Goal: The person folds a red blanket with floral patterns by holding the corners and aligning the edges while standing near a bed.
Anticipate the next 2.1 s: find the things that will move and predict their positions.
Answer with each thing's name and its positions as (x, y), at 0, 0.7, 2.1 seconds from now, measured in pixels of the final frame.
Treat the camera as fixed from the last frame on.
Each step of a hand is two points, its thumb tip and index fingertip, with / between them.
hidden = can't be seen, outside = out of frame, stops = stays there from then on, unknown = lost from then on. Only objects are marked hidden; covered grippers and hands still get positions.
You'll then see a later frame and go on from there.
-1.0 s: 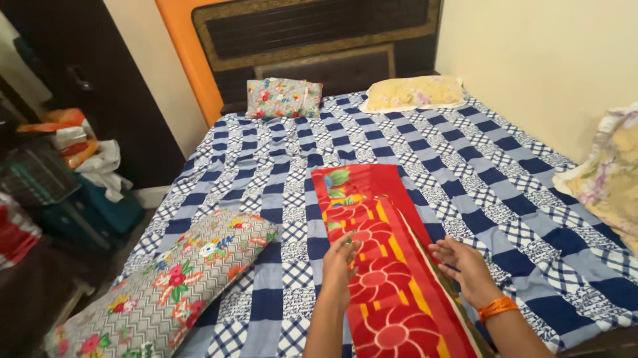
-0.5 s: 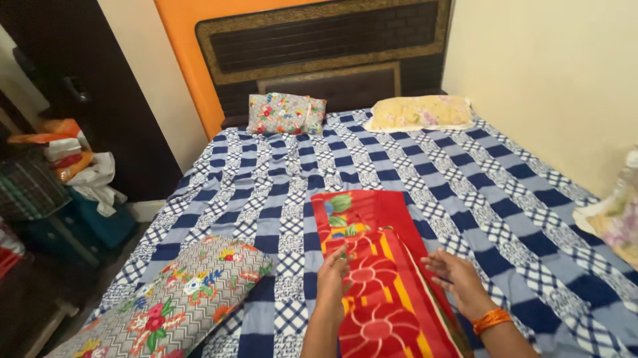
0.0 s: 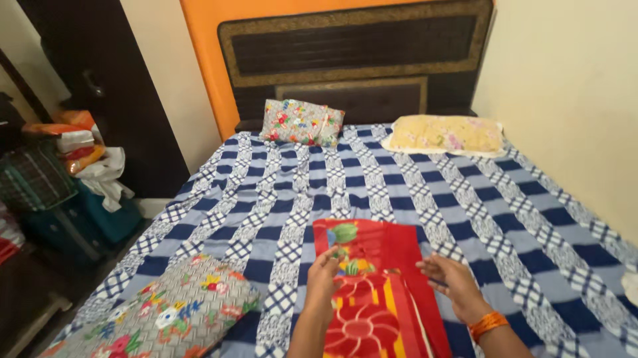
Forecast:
red floral blanket: (377, 308) (377, 308) outside
left hand: (337, 257)/(338, 247) (355, 244)/(358, 237) (394, 297)/(380, 284)
right hand: (437, 257)/(426, 263) (416, 241)/(410, 250) (406, 316)/(405, 315)

